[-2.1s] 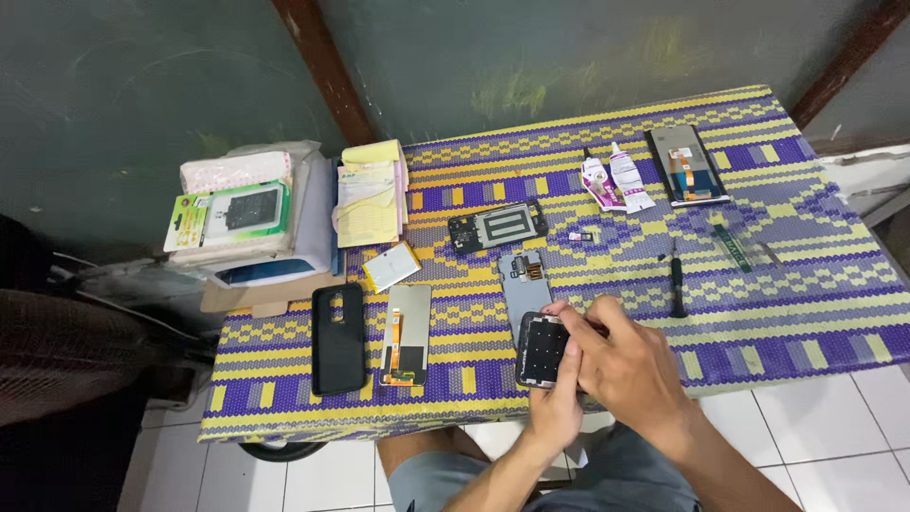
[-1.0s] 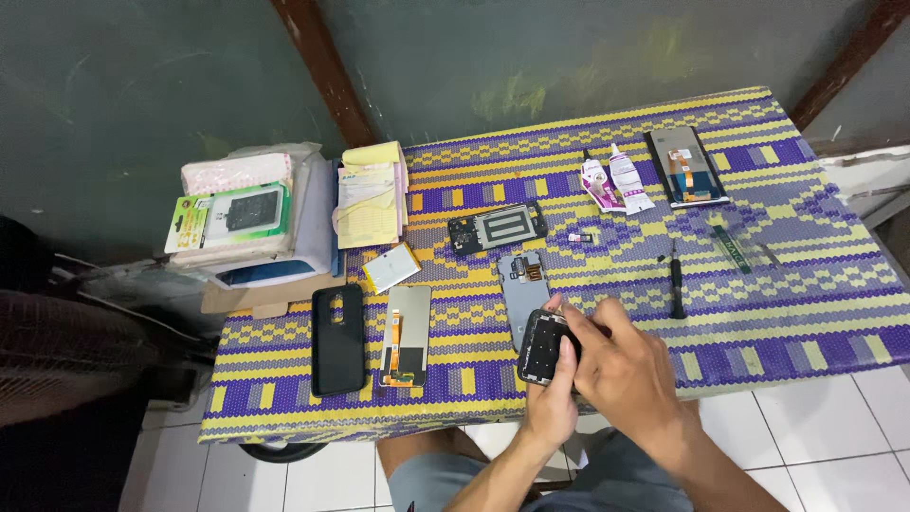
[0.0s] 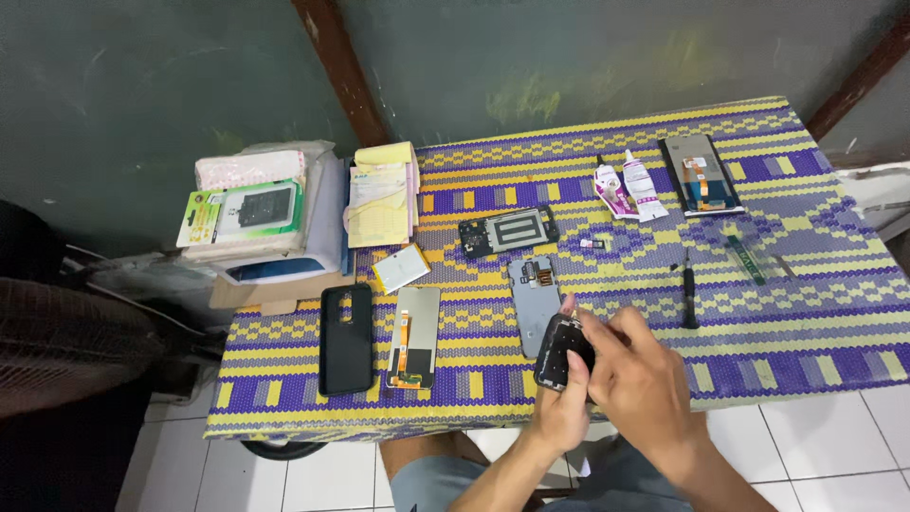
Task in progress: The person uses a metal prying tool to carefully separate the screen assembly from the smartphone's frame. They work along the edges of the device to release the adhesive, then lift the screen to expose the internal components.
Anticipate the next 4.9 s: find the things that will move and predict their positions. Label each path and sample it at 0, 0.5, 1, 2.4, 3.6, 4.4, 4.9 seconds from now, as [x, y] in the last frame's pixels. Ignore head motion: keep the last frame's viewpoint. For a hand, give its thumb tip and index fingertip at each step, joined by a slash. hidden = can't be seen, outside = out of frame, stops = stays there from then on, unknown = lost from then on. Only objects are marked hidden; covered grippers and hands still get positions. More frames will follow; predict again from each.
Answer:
black and silver smartphone frame: [564, 353] [561, 351] [561, 351] [589, 374] [571, 361] [560, 387] [526, 362]
metal tweezers used as prying tool: [617, 334] hidden hidden [611, 315] [629, 321] [643, 397] [696, 369]
left hand: [574, 363]/[570, 310] [565, 360]/[558, 304] [565, 362]/[565, 306] [564, 354]/[556, 303] [557, 346]/[556, 297] [537, 356]/[564, 314] [462, 313]/[535, 291]
right hand: [578, 356]/[581, 327] [587, 347]/[576, 317] [582, 343]/[569, 315] [570, 322]/[579, 302] [594, 332]/[584, 311] [624, 420]/[617, 398] [738, 346]/[737, 301]

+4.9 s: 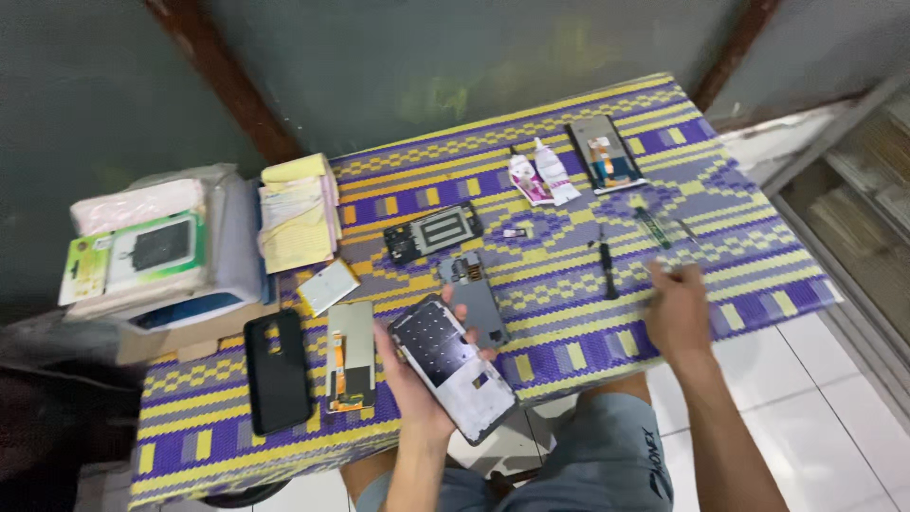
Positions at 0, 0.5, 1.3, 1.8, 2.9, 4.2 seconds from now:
black and silver smartphone frame: [451, 367] [478, 371] [446, 350] [414, 338] [385, 294] [410, 281]
metal tweezers used as prying tool: [623, 334] [665, 301] stops
left hand: [379, 330]/[450, 294] [423, 321]/[497, 309] [380, 306]/[465, 293] [343, 296]/[410, 274] [278, 306]/[338, 227] [313, 263]/[413, 201]
right hand: [654, 310]/[647, 268] [481, 423]/[469, 332] [445, 492]/[432, 413] [483, 463]/[476, 414] [492, 336]/[456, 321] [468, 385]/[459, 360]

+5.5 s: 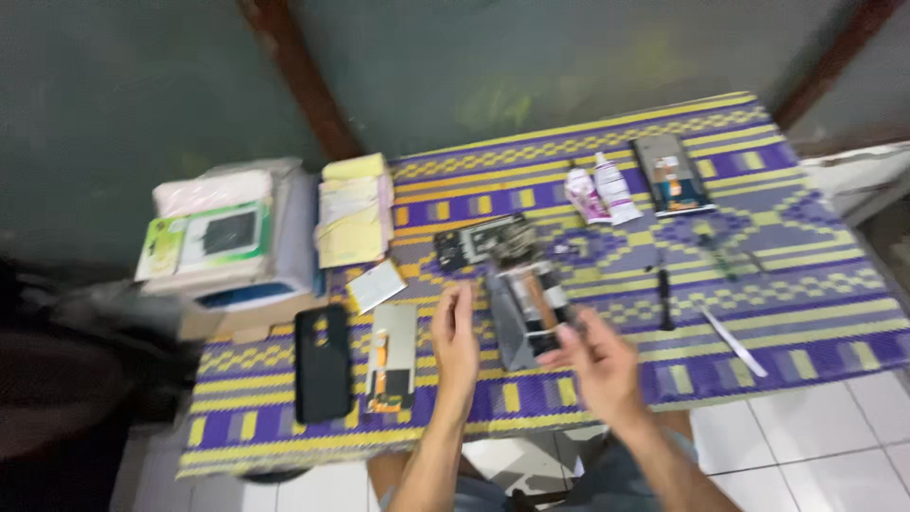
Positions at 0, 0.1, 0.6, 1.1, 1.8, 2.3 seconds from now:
black and silver smartphone frame: [529, 289] [512, 305] [458, 305] [478, 309] stops
black-edged display panel with orange flex cable: [671, 174] [671, 174] [671, 174] [671, 174] [671, 174] [691, 152]
left hand: [464, 298]/[476, 309] [513, 312]/[478, 280] [436, 304]/[485, 261] [457, 305]/[508, 270] [447, 303]/[496, 268] [453, 302]/[500, 271]
right hand: [562, 347]/[574, 312] [547, 366]/[548, 331] [539, 443]/[534, 398] [559, 482]/[552, 459] [658, 166]/[700, 166] [679, 190]/[731, 157]

